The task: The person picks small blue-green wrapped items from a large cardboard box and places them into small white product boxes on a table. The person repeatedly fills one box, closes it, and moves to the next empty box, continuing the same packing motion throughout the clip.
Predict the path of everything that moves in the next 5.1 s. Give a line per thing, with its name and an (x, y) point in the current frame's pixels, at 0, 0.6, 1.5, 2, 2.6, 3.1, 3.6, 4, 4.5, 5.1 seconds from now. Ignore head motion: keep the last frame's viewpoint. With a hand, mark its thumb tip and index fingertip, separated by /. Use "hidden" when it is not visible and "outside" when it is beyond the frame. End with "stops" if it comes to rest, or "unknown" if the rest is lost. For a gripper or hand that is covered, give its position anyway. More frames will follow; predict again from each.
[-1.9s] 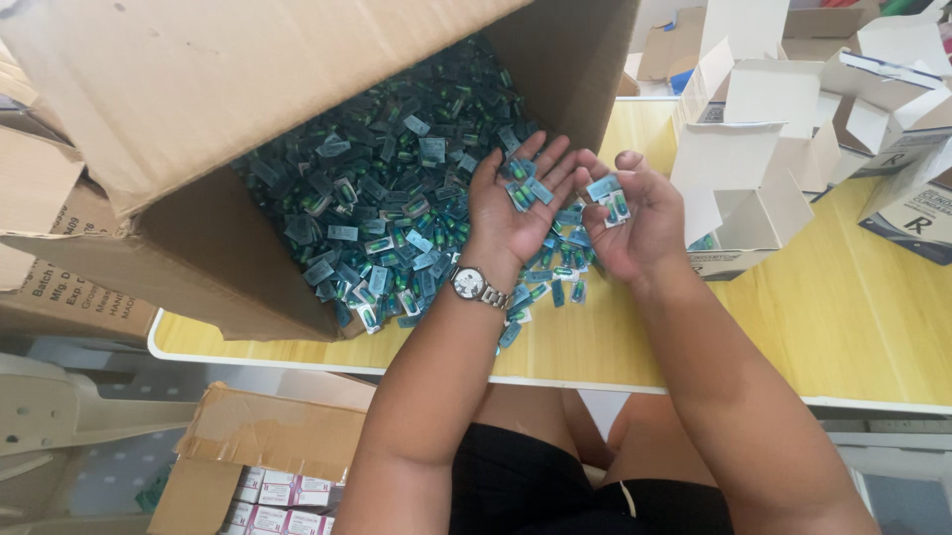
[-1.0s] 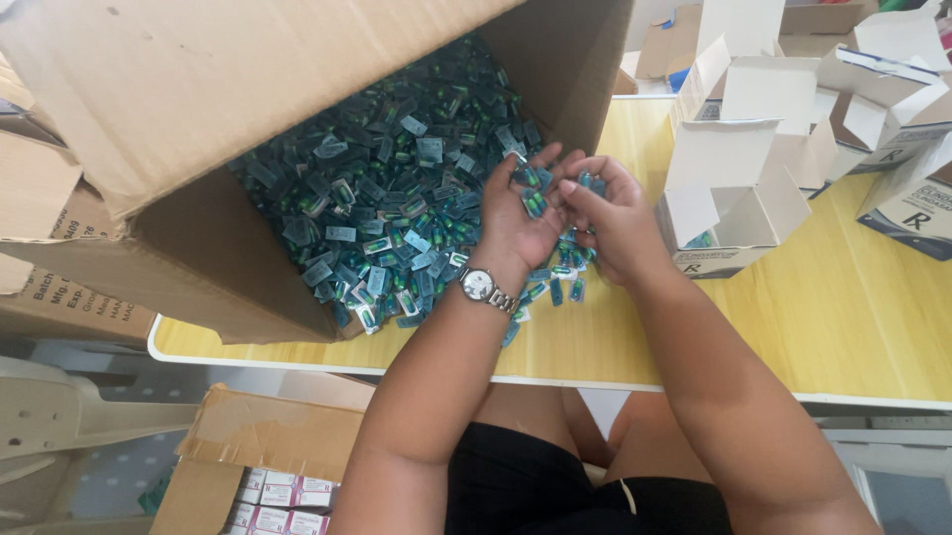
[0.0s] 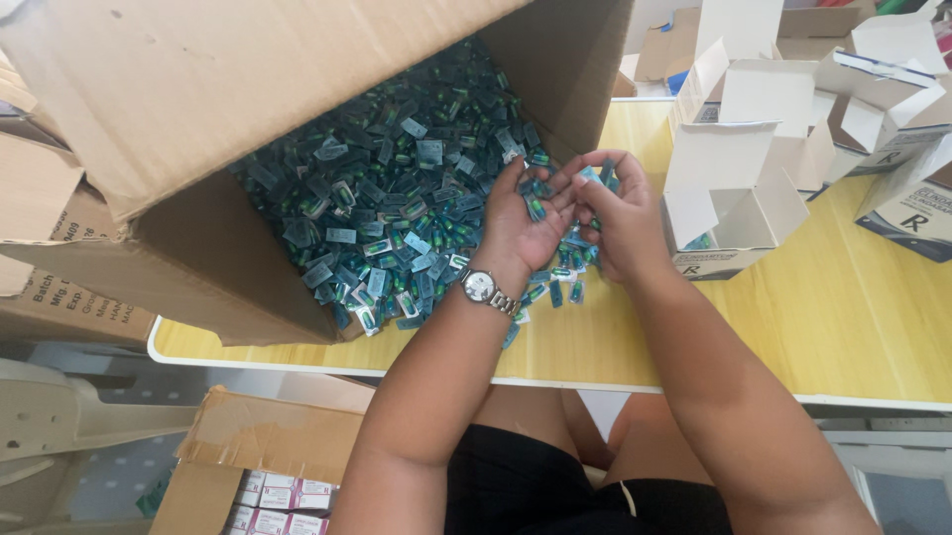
handful of blue-green capsule packets: (598, 181) (587, 198) (595, 196) (601, 192) (593, 207) (573, 216) (757, 152) hidden hidden hidden
handful of blue-green capsule packets: (534, 196) (527, 196) (536, 200) (535, 203) (523, 199) (531, 191) (521, 180) (516, 179) hidden hidden
left hand: (519, 158)/(539, 174) (516, 160)/(528, 179) (525, 159)/(532, 184) (524, 161)/(535, 185) (512, 159)/(524, 186) (531, 158)/(541, 187) (515, 151)/(529, 180) (510, 148)/(524, 176) (521, 128)/(528, 157) (480, 132)/(496, 151)
right hand: (581, 179)/(589, 164) (552, 207)/(564, 195) (560, 189)/(565, 192) (572, 186)/(579, 184) (601, 173)/(586, 183) (538, 215)/(551, 208) (725, 163)/(756, 141) (714, 235)/(698, 178) (634, 201)/(627, 175) (523, 283)/(538, 244)

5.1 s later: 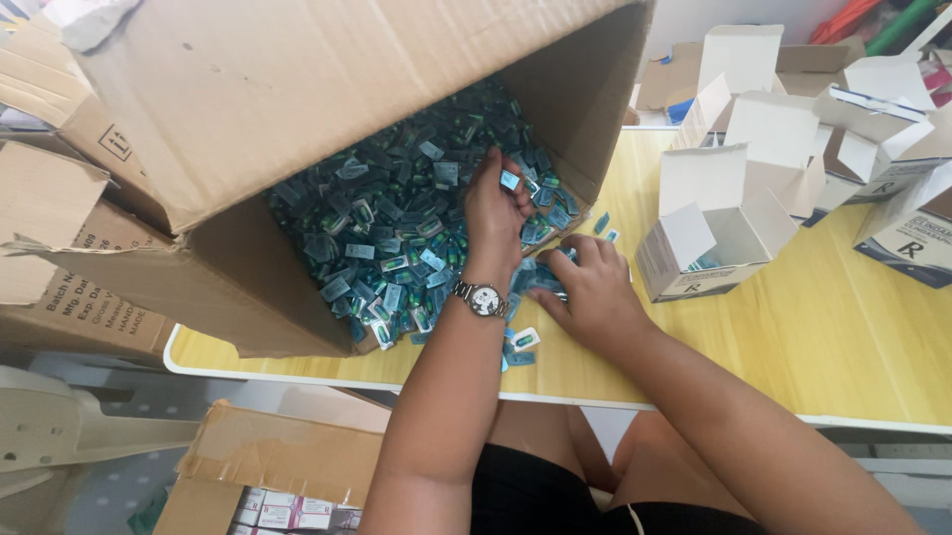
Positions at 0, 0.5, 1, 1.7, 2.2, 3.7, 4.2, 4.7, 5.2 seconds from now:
handful of blue-green capsule packets: (553, 272) (573, 221) (554, 193) (515, 192) stops
small bunch of blue-green capsule packets: hidden hidden hidden hidden (584, 159) (604, 179) (575, 198) (566, 209) (565, 214)
left hand: (493, 151)/(508, 169) (487, 158)/(511, 166) (529, 176)/(558, 172) (487, 175)/(511, 155) (489, 170)/(514, 147) (489, 170)/(513, 147) (483, 173)/(509, 148) (489, 176)/(513, 151) (480, 176)/(504, 151)
right hand: (533, 295)/(547, 258) (550, 219)/(567, 207) (539, 177)/(557, 172) (520, 218)/(531, 181) (602, 153)/(585, 137) (628, 147)/(593, 146) (532, 204)/(545, 202) (523, 224)/(532, 207) (520, 232)/(537, 220)

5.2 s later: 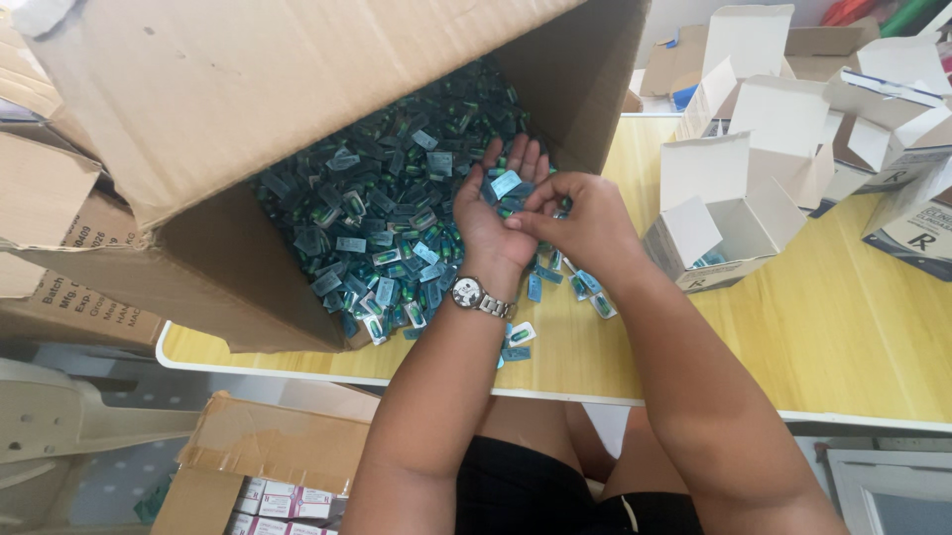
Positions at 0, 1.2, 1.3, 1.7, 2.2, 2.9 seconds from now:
small bunch of blue-green capsule packets: (562, 207) (565, 195) (556, 176) (585, 185) (588, 179) (566, 194)
left hand: (476, 167)/(499, 141) (483, 165)/(506, 142) (482, 166)/(503, 143) (486, 166)/(510, 141) (487, 163)/(510, 142) (497, 164)/(525, 143)
right hand: (515, 226)/(534, 213) (527, 190)/(536, 181) (559, 161)/(551, 163) (542, 184)/(547, 175) (592, 150)/(587, 157) (532, 202)/(546, 190)

